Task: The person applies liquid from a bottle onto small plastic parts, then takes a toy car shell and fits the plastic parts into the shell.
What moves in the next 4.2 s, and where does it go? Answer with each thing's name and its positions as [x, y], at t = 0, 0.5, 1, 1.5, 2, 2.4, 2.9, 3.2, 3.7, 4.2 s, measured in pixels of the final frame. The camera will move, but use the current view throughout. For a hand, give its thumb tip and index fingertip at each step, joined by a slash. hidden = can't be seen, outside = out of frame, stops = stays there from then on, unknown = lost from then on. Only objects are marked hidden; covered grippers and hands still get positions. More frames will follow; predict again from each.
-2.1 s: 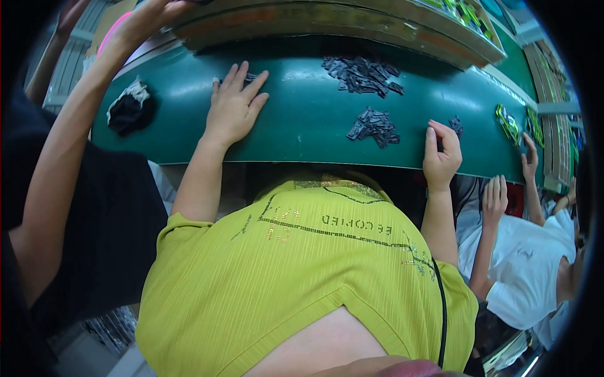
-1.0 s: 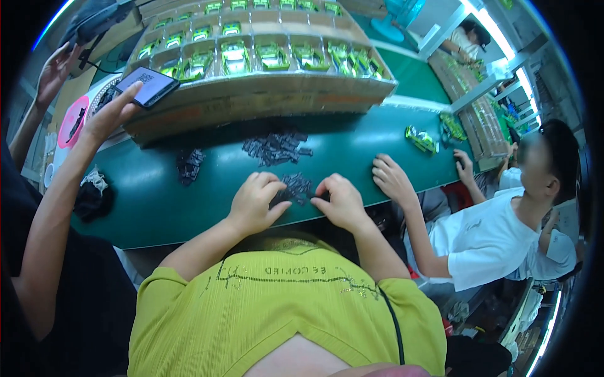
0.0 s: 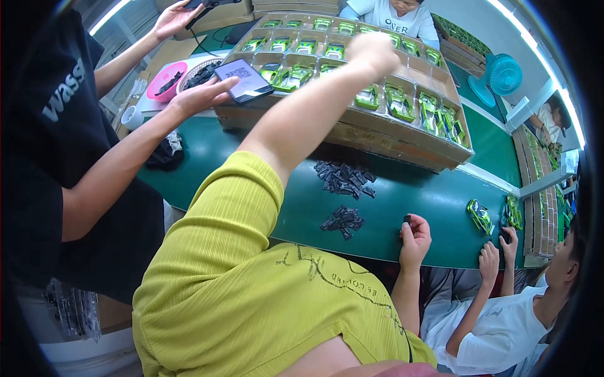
green toy car shell: hidden hidden hidden hidden hidden hidden hidden [336, 22] [298, 190] [288, 200]
small black plastic part: [407, 220] [404, 224] [404, 220] [405, 218] [406, 217] [407, 214] [402, 216] [404, 222] [408, 232] [411, 241]
left hand: [388, 59]/[382, 56] [340, 57]/[331, 49] [341, 54]/[333, 49] [343, 47]/[337, 47] [344, 44]/[336, 40] [347, 38]/[339, 38] [335, 37]/[329, 37] [351, 22]/[342, 24] [292, 205]/[292, 188] [292, 221]/[285, 195]

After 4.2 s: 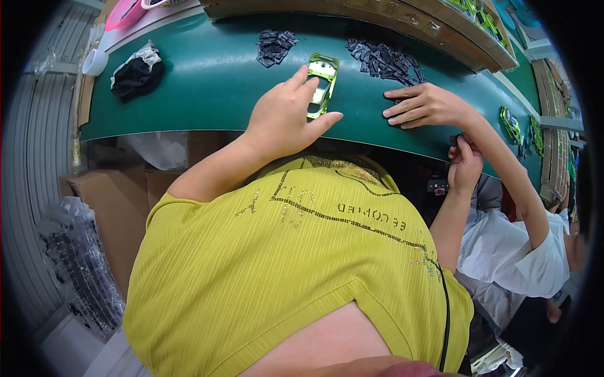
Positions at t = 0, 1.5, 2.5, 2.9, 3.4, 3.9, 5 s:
green toy car shell: [319, 87] [366, 116] [365, 113] [369, 113] [374, 117] [365, 116] [367, 118]
small black plastic part: [454, 140] [417, 117] [369, 102] [372, 103] [377, 116] [373, 117] hidden
left hand: [328, 114]/[313, 81] [350, 108]/[346, 97] [356, 105]/[355, 94] [356, 102]/[358, 88] [365, 114]/[369, 111] [351, 128]/[367, 91] [350, 125]/[364, 105]
right hand: [460, 137]/[462, 133] [428, 121]/[421, 109] [381, 107]/[381, 103] [389, 110]/[390, 106] [386, 118]/[385, 110] [384, 123]/[383, 116] [379, 132]/[367, 127]

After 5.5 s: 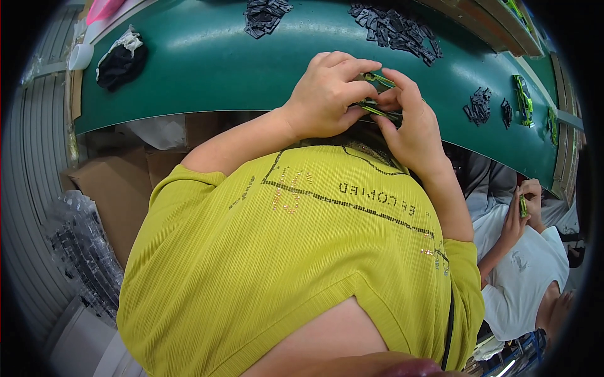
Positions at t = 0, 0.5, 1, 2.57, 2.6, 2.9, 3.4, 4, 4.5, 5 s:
green toy car shell: [377, 95] [378, 91] [381, 83] [376, 81] [375, 81] [371, 78] [370, 77] [371, 75] [376, 78] [359, 81]
left hand: [360, 105]/[366, 99] [362, 104]/[367, 101] [359, 96]/[358, 91] [363, 69]/[369, 57] [363, 69]/[369, 57] [362, 70]/[366, 59] [363, 68]/[365, 58] [364, 68]/[365, 57] [359, 68]/[360, 56] [342, 72]/[343, 60]
right hand: [380, 116]/[381, 79] [379, 114]/[384, 111] [442, 62]/[442, 58] [399, 75]/[398, 70] [397, 76]/[396, 70] [385, 73]/[385, 68] [387, 70]/[387, 66] [390, 68]/[389, 65] [421, 44]/[422, 40] [298, 3]/outside

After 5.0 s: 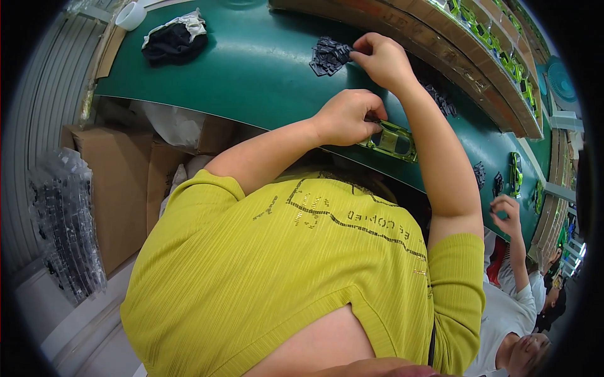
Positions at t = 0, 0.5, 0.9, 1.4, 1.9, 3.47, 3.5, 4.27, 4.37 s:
green toy car shell: [387, 139] [381, 139] [417, 163] [434, 177] [436, 177] [435, 173] [435, 174] hidden hidden
small black plastic part: hidden hidden hidden hidden [494, 181] [480, 190] [482, 192] [474, 192] [473, 197]
left hand: [375, 128]/[379, 117] [368, 128]/[370, 119] [409, 148]/[412, 141] [430, 161]/[433, 155] stops
right hand: [356, 54]/[361, 47] [428, 135]/[430, 134] [488, 202]/[486, 202] [493, 187]/[499, 183] [494, 186]/[499, 182] [476, 195]/[477, 195] [480, 200]/[482, 199] [478, 206]/[482, 194] [473, 214]/[480, 197]

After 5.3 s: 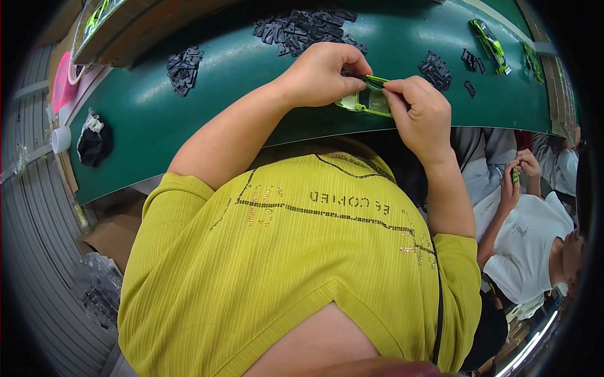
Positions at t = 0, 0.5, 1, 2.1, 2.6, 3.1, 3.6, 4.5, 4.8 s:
small black plastic part: hidden hidden hidden hidden hidden hidden hidden [442, 86] [432, 94]
right hand: [392, 92]/[391, 87] [392, 89]/[392, 85] [391, 88]/[394, 87] [471, 119]/[476, 114] [456, 110]/[466, 95] [470, 95]/[480, 83] [478, 90]/[483, 83] [445, 95]/[448, 86] [429, 105]/[436, 91]

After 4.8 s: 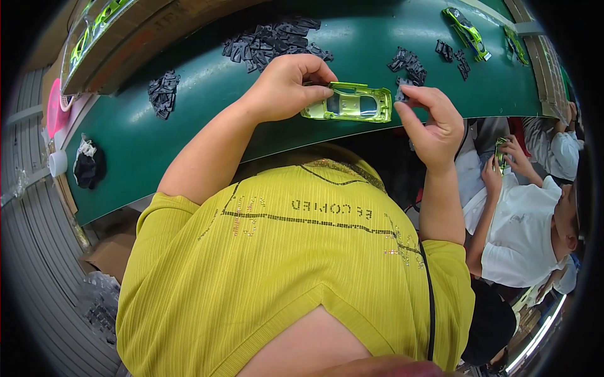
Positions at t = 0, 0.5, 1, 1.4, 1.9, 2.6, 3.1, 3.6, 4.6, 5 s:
small black plastic part: [402, 92] [396, 91] [380, 84] [362, 88] [343, 89] [345, 87] [394, 82] [430, 82] [431, 86] [436, 83]
left hand: [327, 94]/[331, 85] [327, 94]/[332, 84] [331, 92]/[333, 82] [331, 92]/[333, 81] [330, 92]/[334, 81] [331, 90]/[333, 79] [326, 93]/[328, 84] [318, 95]/[322, 86] stops
right hand: [401, 104]/[406, 89] [392, 105]/[398, 89] [382, 89]/[382, 75] [373, 93]/[369, 80] [360, 91]/[359, 86] [360, 88]/[361, 85] [403, 95]/[407, 93] [436, 98]/[437, 91] [433, 96]/[440, 95] [417, 83]/[437, 74]

